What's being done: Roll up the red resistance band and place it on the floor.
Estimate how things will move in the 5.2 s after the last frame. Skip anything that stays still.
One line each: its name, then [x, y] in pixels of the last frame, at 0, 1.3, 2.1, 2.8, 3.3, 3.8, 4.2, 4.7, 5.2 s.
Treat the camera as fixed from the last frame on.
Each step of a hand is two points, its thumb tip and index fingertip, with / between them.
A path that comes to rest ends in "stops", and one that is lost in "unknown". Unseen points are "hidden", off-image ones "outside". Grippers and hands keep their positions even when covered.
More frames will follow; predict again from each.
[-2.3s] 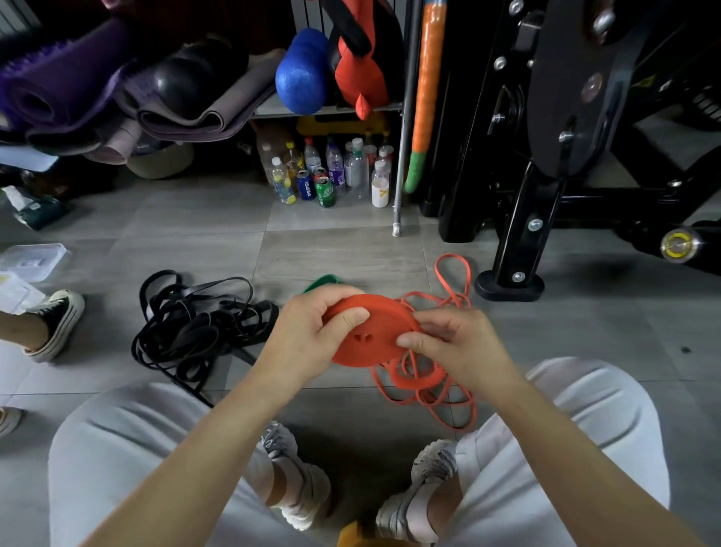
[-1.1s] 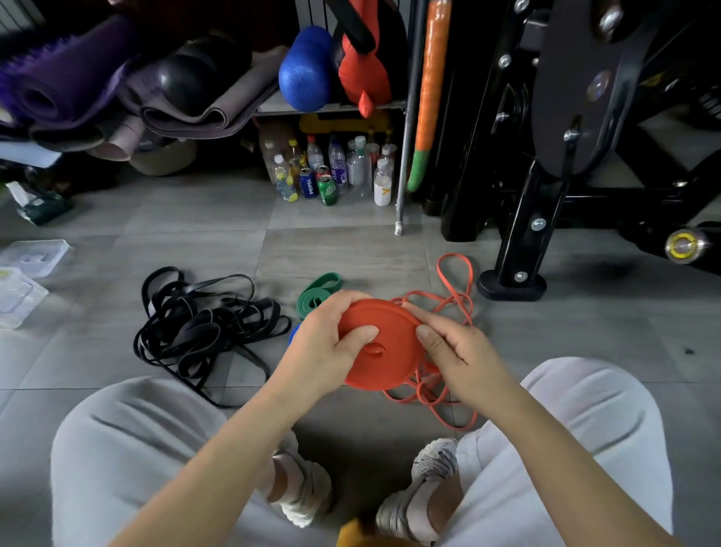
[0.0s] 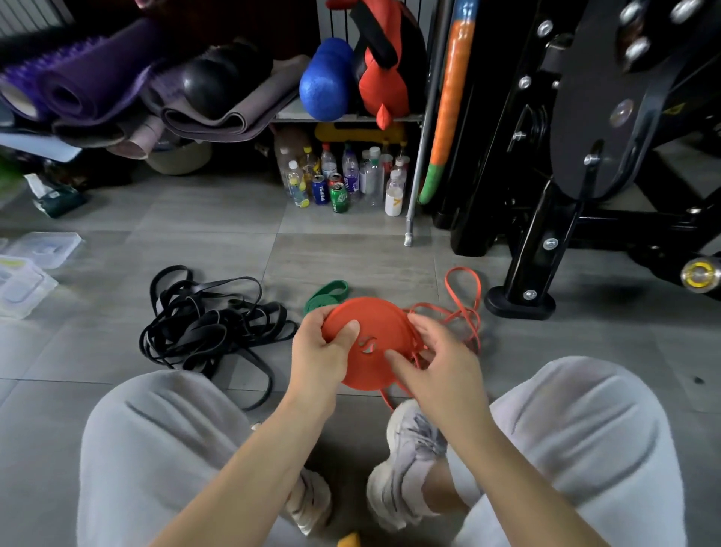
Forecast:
red resistance band: [368, 343] [328, 378] [347, 351] stops
red resistance band: [446, 398] [446, 398] [446, 398] [446, 398] [454, 407] [446, 395] [434, 321] [434, 285] [418, 286]
left hand: [354, 321]/[347, 305] [326, 387]/[322, 383] [346, 360]/[347, 362] [338, 365]/[335, 349] [345, 363]/[338, 365] [311, 326]/[313, 325] [367, 251]/[367, 254] [410, 249]/[410, 246] [405, 198]/[408, 209]
right hand: [384, 350]/[402, 311] [329, 375]/[335, 364] [354, 358]/[360, 343] [365, 336]/[363, 328] [399, 347]/[399, 343] [426, 354]/[435, 353] [430, 276]/[434, 275] [427, 177]/[433, 174] [484, 223]/[488, 232]

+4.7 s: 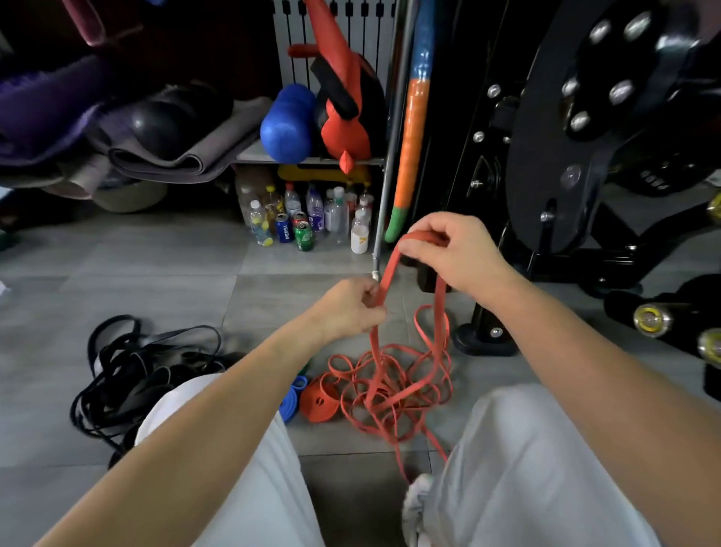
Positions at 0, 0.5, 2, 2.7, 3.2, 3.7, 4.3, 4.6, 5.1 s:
red resistance band: [406, 338] [397, 316] [417, 323] [397, 342] [404, 312] [408, 343] [413, 315] stops
left hand: [380, 311]/[380, 308] [372, 256]/[376, 267] [392, 291]/[395, 280] [385, 363]/[384, 322] [389, 331]/[389, 313] [385, 358]/[379, 344] [403, 336]/[396, 322] [399, 330]/[396, 316] [395, 330]/[412, 317]
right hand: [395, 244]/[401, 242] [452, 280]/[457, 289] [397, 317]/[388, 311] [385, 349]/[385, 338] [401, 338]/[401, 323] [398, 352]/[390, 340] [402, 333]/[400, 316] [397, 334]/[395, 319] [398, 348]/[408, 337]

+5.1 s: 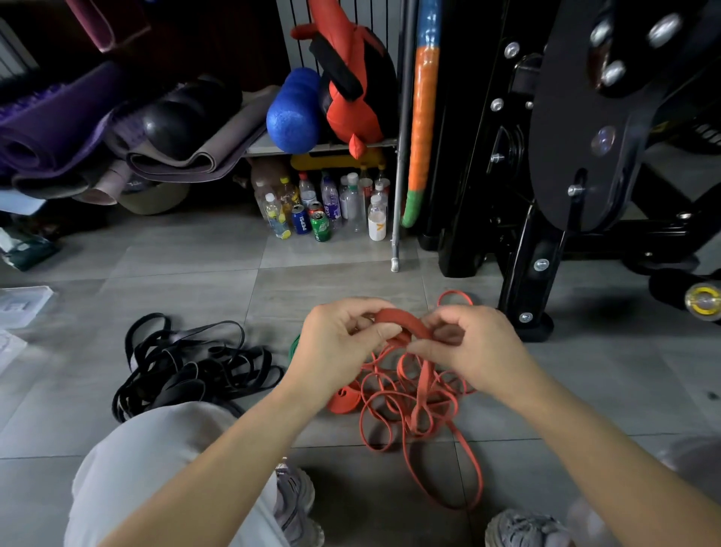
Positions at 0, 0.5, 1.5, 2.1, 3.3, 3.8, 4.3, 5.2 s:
red resistance band: [401, 326] [401, 331] [402, 301] [403, 347] [390, 436] stops
left hand: [398, 329]/[413, 316] [407, 345]/[405, 332] [393, 308]/[402, 301] [405, 358]/[409, 346] [386, 441]/[392, 424] [397, 443]/[400, 424] [395, 446]/[397, 420] [388, 438]/[400, 394]
right hand: [402, 348]/[411, 337] [407, 341]/[405, 332] [401, 314]/[398, 290] [401, 357]/[397, 347] [404, 473]/[397, 426] [396, 463]/[397, 440] [404, 455]/[397, 433] [402, 455]/[393, 430]

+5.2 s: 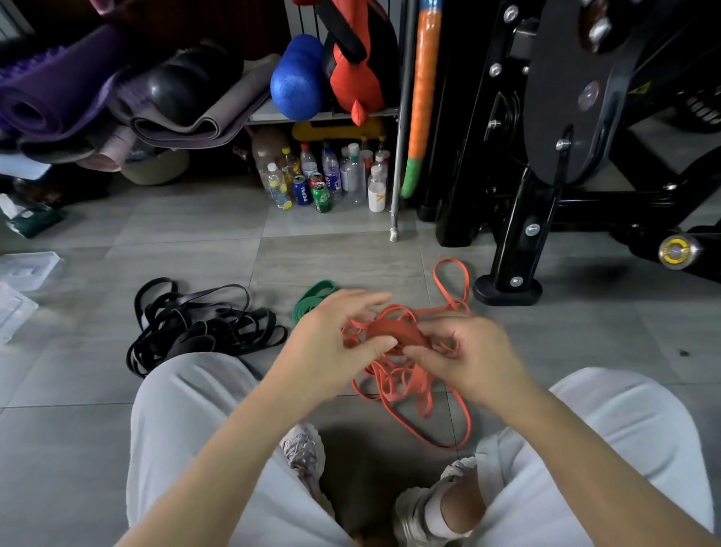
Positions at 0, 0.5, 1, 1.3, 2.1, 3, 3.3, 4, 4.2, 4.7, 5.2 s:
red resistance band: [397, 336] [399, 303] [399, 331] [389, 302] [372, 301] [371, 319] [379, 302] [377, 324] [399, 327] [371, 301] [379, 316]
left hand: [391, 338]/[402, 300] [387, 305]/[400, 282] [402, 334]/[414, 307] [382, 303]/[392, 278] [368, 298]/[379, 277] [381, 328]/[382, 310] [386, 314]/[385, 302] [391, 326]/[382, 285] [381, 345]/[420, 286] [364, 296]/[369, 246] [386, 318]/[391, 282]
right hand: [403, 351]/[394, 337] [404, 326]/[403, 313] [395, 345]/[392, 334] [397, 325]/[396, 308] [386, 323]/[386, 305] [379, 329]/[377, 319] [383, 313]/[381, 296] [393, 335]/[387, 317] [385, 331]/[387, 326] [407, 335]/[400, 312] [392, 326]/[387, 311]

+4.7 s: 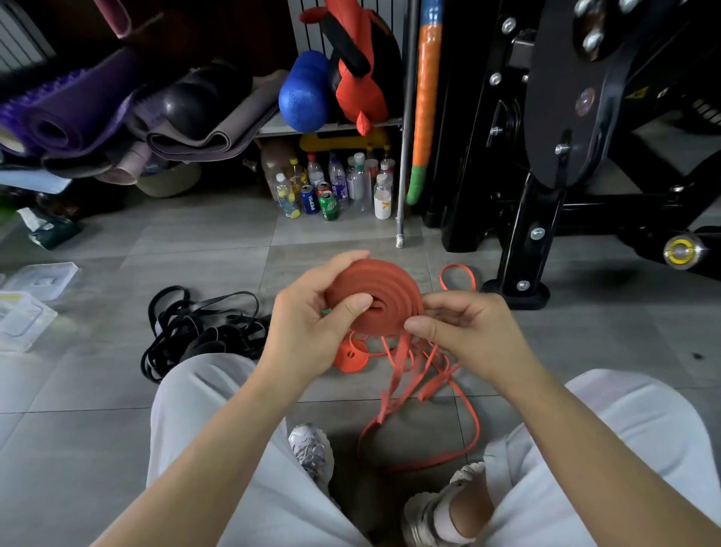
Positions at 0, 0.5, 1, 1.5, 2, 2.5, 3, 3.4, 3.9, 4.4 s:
red resistance band: [375, 299] [383, 315] [390, 325] [372, 302] [386, 327] [377, 303] [392, 325] [378, 307] [390, 319] [387, 305]
left hand: [369, 295]/[372, 247] [390, 316]/[394, 282] [400, 325]/[404, 297] [375, 290]/[374, 268] [384, 325]/[398, 293] [376, 302]/[367, 274] [379, 318]/[401, 278] [366, 303]/[366, 256] [381, 317]/[380, 261] [381, 306]/[364, 260]
right hand: [410, 331]/[403, 310] [396, 324]/[390, 309] [390, 331]/[385, 314] [406, 319]/[401, 295] [386, 328]/[394, 309] [404, 315]/[403, 292] [391, 322]/[393, 300] [400, 314]/[400, 295] [397, 318]/[400, 302] [404, 311]/[404, 294]

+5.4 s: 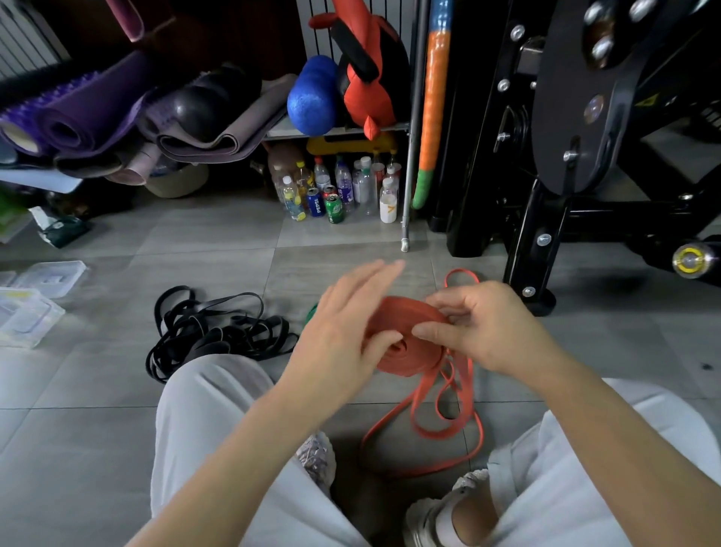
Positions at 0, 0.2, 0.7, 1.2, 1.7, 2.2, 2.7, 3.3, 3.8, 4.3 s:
red resistance band: [403, 335] [408, 338] [404, 328] [398, 322] [393, 319] [393, 325] [356, 300] [365, 311] [383, 329] [403, 337]
left hand: [397, 332]/[408, 266] [396, 325]/[420, 280] [381, 319]/[403, 278] [390, 326]/[390, 264] [378, 317]/[386, 266] [384, 334]/[391, 266] [348, 298]/[337, 242] [355, 308]/[353, 253] [367, 327]/[386, 283] [392, 335]/[413, 290]
right hand: [408, 331]/[401, 312] [400, 327]/[399, 308] [411, 330]/[415, 314] [413, 336]/[421, 333] [411, 329]/[410, 307] [409, 322]/[411, 309] [451, 301]/[453, 297] [443, 315]/[425, 321] [454, 273]/[445, 269] [413, 331]/[410, 316]

